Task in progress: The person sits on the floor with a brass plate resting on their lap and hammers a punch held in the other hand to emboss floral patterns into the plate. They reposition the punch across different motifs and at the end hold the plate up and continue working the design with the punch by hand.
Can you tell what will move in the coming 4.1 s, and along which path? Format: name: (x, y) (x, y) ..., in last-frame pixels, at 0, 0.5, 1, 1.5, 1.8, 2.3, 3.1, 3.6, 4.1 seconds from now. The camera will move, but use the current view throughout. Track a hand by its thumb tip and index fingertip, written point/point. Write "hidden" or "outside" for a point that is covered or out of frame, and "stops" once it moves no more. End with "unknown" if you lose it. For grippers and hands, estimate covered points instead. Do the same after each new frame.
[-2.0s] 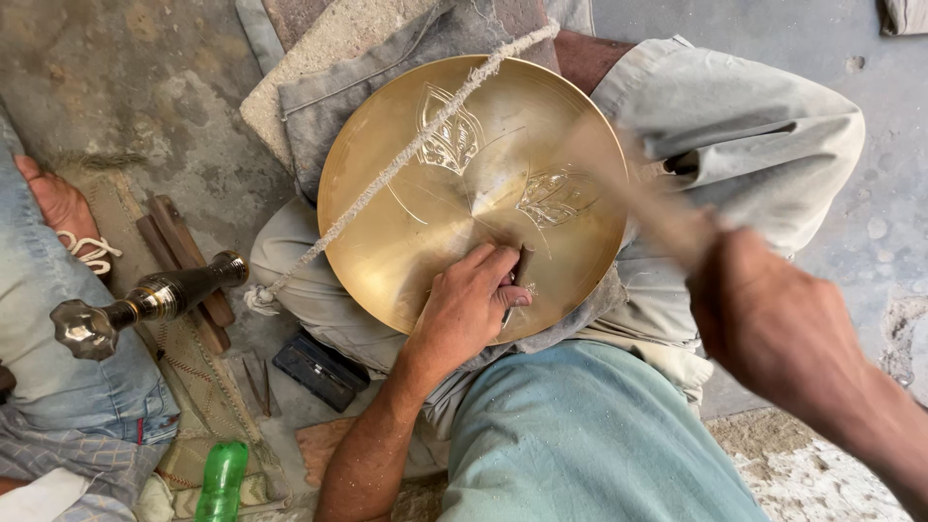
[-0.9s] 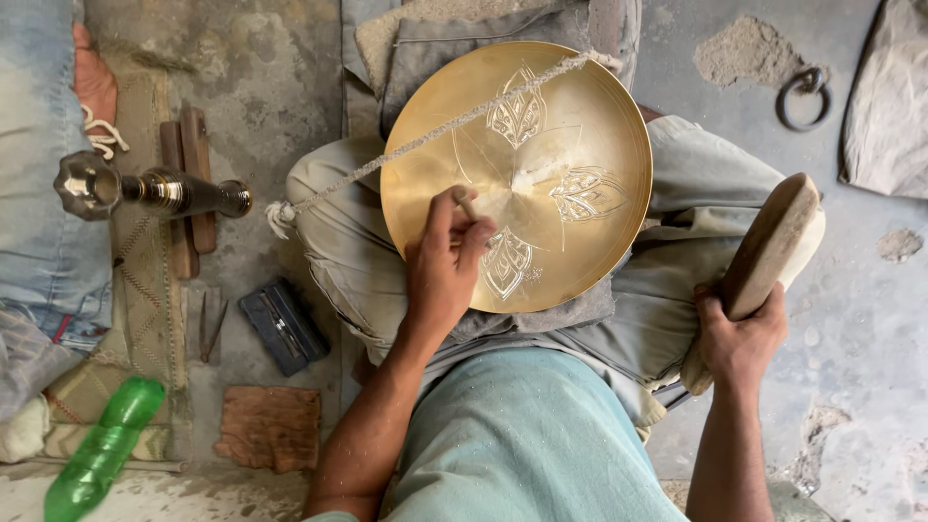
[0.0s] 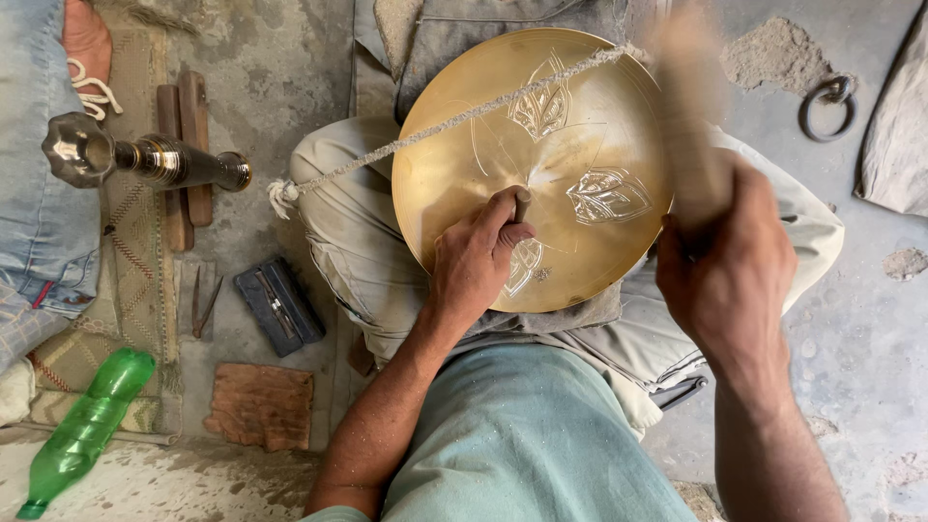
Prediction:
wooden mallet bar: (696, 145) (620, 139) (750, 194) (704, 143) (600, 145) (621, 167) (628, 180) (611, 180) (568, 143)
small engraving punch: (521, 204) (506, 211) (504, 205) (519, 202) (519, 205) (510, 213) (504, 233) (501, 229) (497, 237)
left hand: (532, 225)/(520, 195) (524, 227)/(507, 209) (530, 222)/(510, 195) (531, 222)/(521, 197) (534, 223)/(520, 206) (529, 225)/(511, 217) (526, 235)/(509, 233) (523, 237)/(505, 239) (525, 248)/(507, 245)
right hand: (670, 216)/(705, 173) (667, 189)/(666, 129) (677, 254)/(713, 229) (661, 225)/(702, 167) (668, 190)/(660, 129) (667, 167)/(649, 125) (652, 166)/(625, 150) (651, 160)/(631, 128) (647, 174)/(617, 128)

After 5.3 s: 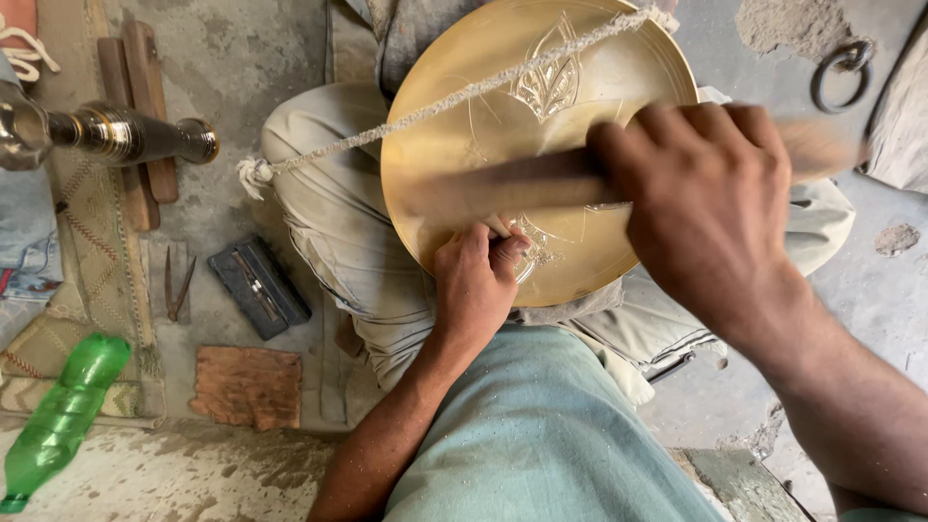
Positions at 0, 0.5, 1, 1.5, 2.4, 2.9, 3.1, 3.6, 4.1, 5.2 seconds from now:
wooden mallet bar: (616, 171) (562, 142) (694, 151) (726, 131) (764, 180) (635, 163) (611, 185) (621, 210) (605, 173) (644, 217)
small engraving punch: (500, 229) (499, 226) (358, 76) (436, 126) (528, 185) (527, 200) (519, 199) (508, 211) (511, 198) (516, 215)
round brass plate: (539, 145) (539, 145) (539, 145) (541, 157) (569, 118) stops
folded grey cloth: (409, 26) (409, 26) (409, 26) outside (417, 17) stops
left hand: (529, 234)/(508, 237) (528, 245)/(507, 235) (397, 76)/(379, 85) outside (537, 207)/(536, 172) (523, 209)/(531, 192) (518, 210)/(524, 201) (523, 209)/(525, 203) (516, 210)/(514, 205) (516, 220)/(520, 213)
right hand: (642, 156)/(625, 133) (633, 157)/(610, 130) (622, 234)/(663, 184) (612, 203)/(650, 174) (656, 262)/(703, 248) (639, 207)/(682, 201) (651, 222)/(679, 183) (643, 214)/(661, 198) (631, 212)/(671, 190) (667, 229)/(682, 199)

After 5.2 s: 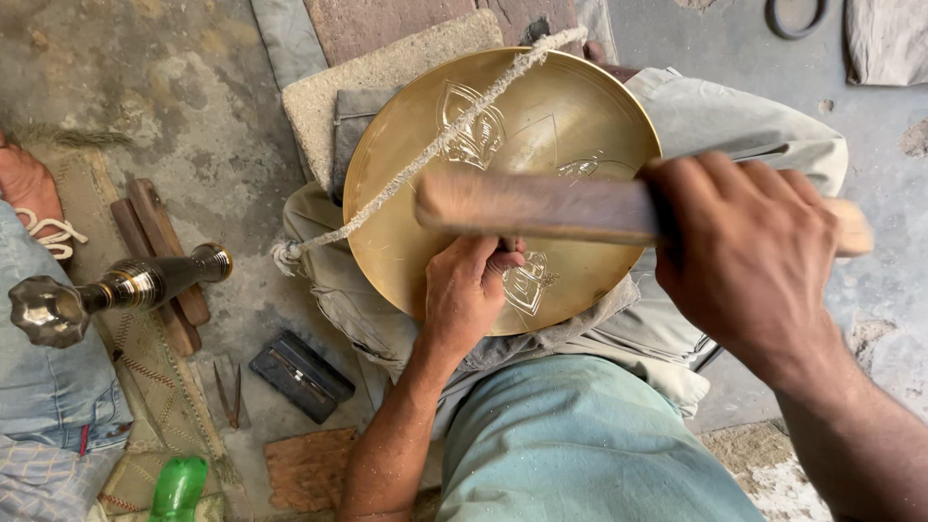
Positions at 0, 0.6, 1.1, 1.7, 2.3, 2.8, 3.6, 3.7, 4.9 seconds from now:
wooden mallet bar: (631, 212) (601, 204) (622, 230) (631, 238) (629, 247) (672, 196) (751, 150) (747, 153) (633, 128)
small engraving punch: (510, 245) (512, 243) (513, 257) (519, 259) (520, 259) (533, 250) (479, 247) (495, 246) (491, 226)
left hand: (512, 249)/(513, 242) (512, 250)/(514, 242) (499, 266)/(524, 247) (504, 265)/(526, 247) (501, 265)/(525, 249) (508, 265)/(528, 248) (501, 251)/(488, 248) (512, 255)/(499, 244) (502, 237)/(490, 229)
right hand: (658, 216)/(662, 185) (643, 209)/(660, 183) (661, 223)/(653, 196) (670, 241)/(664, 211) (660, 257)/(665, 220) (662, 266)/(698, 235) (687, 256)/(729, 230) (687, 256)/(728, 228) (661, 249)/(687, 156)

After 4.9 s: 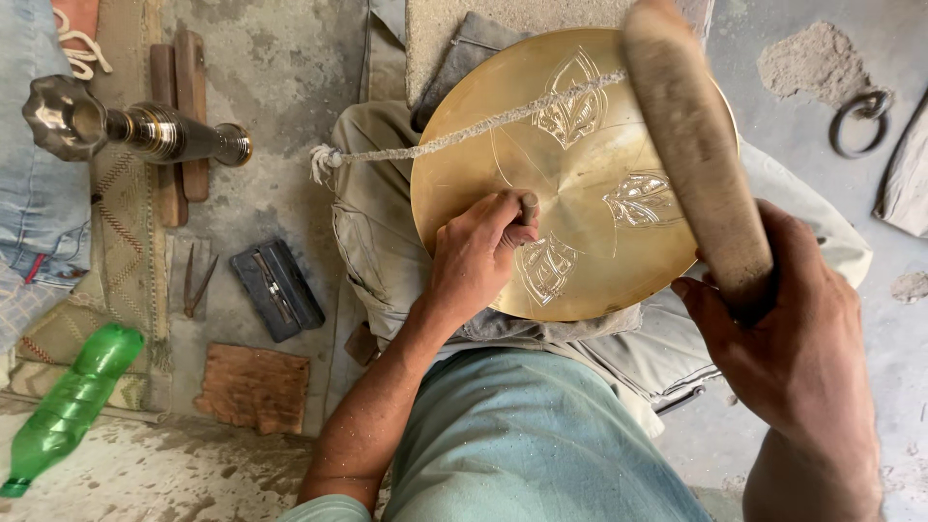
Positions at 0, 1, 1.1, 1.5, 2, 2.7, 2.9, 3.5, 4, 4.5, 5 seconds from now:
wooden mallet bar: (703, 167) (649, 182) (687, 111) (678, 115) (698, 130) (645, 208) (610, 183) (643, 203) (596, 150) (610, 170) (643, 205)
small engraving punch: (528, 210) (524, 200) (524, 202) (516, 207) (529, 212) (518, 222) (516, 212) (512, 229) (503, 226) (504, 225) (501, 257)
left hand: (533, 225)/(527, 212) (533, 213)/(525, 207) (527, 213)/(522, 208) (529, 218)/(520, 214) (524, 228)/(526, 218) (525, 221)/(521, 218) (519, 225)/(516, 222) (520, 229)/(514, 225) (514, 238)/(509, 237) (513, 238)/(507, 237) (517, 247)/(508, 244)
right hand: (682, 287)/(742, 211) (699, 197)/(706, 153) (689, 192)/(717, 138) (720, 184)/(765, 116) (680, 220)/(717, 160) (675, 201)/(667, 167) (688, 200)/(683, 151) (692, 180)/(674, 150) (666, 184)/(663, 136) (696, 173)/(674, 139) (684, 183)/(654, 168)

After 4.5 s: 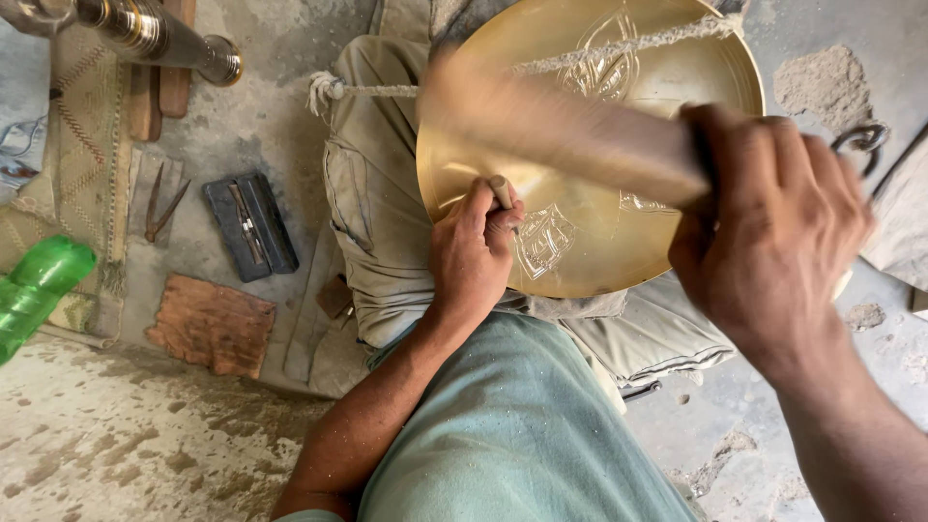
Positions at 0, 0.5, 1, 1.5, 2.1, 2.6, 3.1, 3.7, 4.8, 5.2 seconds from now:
wooden mallet bar: (624, 149) (650, 191) (652, 187) (638, 187) (683, 195) (658, 177) (721, 90) (682, 111) (698, 119) (693, 120)
small engraving punch: (502, 193) (493, 226) (502, 218) (511, 210) (521, 215) (514, 211) (520, 212) (521, 215) (528, 221) (527, 220)
left hand: (509, 209)/(503, 206) (511, 218)/(504, 213) (519, 219)/(504, 228) (524, 223)/(513, 222) (533, 224)/(525, 219) (528, 224)/(517, 225) (536, 225)/(519, 224) (540, 231)/(519, 229) (546, 238)/(524, 232) (547, 240)/(521, 239)
right hand: (708, 166)/(695, 127) (695, 175)/(669, 154) (692, 163)/(682, 156) (721, 187)/(707, 149) (750, 196)/(727, 179) (726, 168)/(704, 107) (741, 181)/(700, 132) (715, 161)/(727, 104) (755, 170)/(717, 117) (767, 175)/(722, 131)

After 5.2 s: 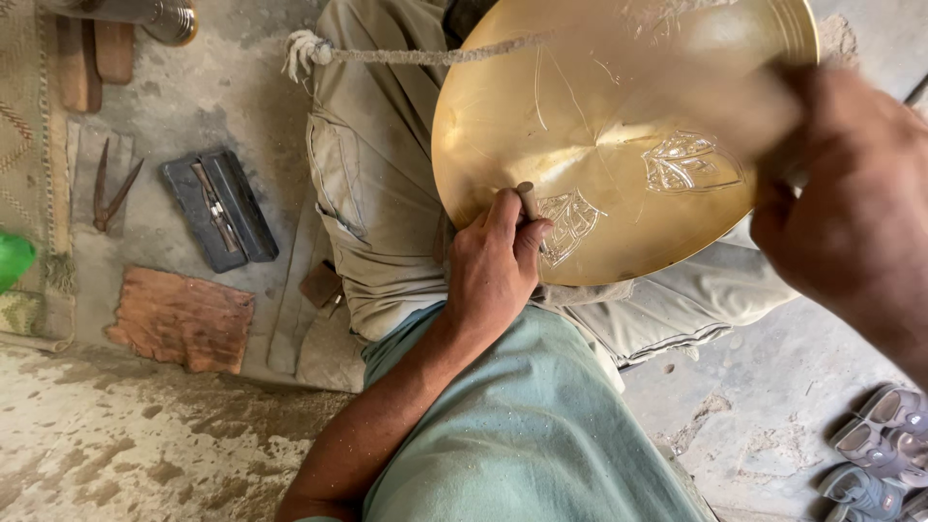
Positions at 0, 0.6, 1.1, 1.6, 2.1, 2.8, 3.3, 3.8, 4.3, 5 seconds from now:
wooden mallet bar: (718, 94) (757, 81) (713, 114) (705, 178) (674, 92) (837, 128) (767, 247) (766, 244) (787, 209) (729, 167)
small engraving punch: (528, 200) (531, 203) (527, 208) (528, 215) (521, 206) (430, 183) (401, 199) (427, 190) (527, 165) (517, 184)
left hand: (549, 220)/(522, 220) (556, 223)/(525, 222) (553, 227)/(522, 226) (551, 229)/(519, 229) (550, 225)/(521, 227) (446, 192)/(431, 187) (425, 208)/(411, 196) (450, 201)/(437, 181) (551, 187)/(533, 168) (547, 192)/(533, 181)
right hand: (790, 155)/(751, 107) (781, 150)/(788, 63) (803, 154)/(747, 108) (773, 172)/(739, 148) (737, 102)/(746, 72) (780, 229)/(841, 190) (698, 258)/(717, 241) (696, 260)/(715, 241) (716, 252)/(754, 240) (706, 138)/(714, 119)

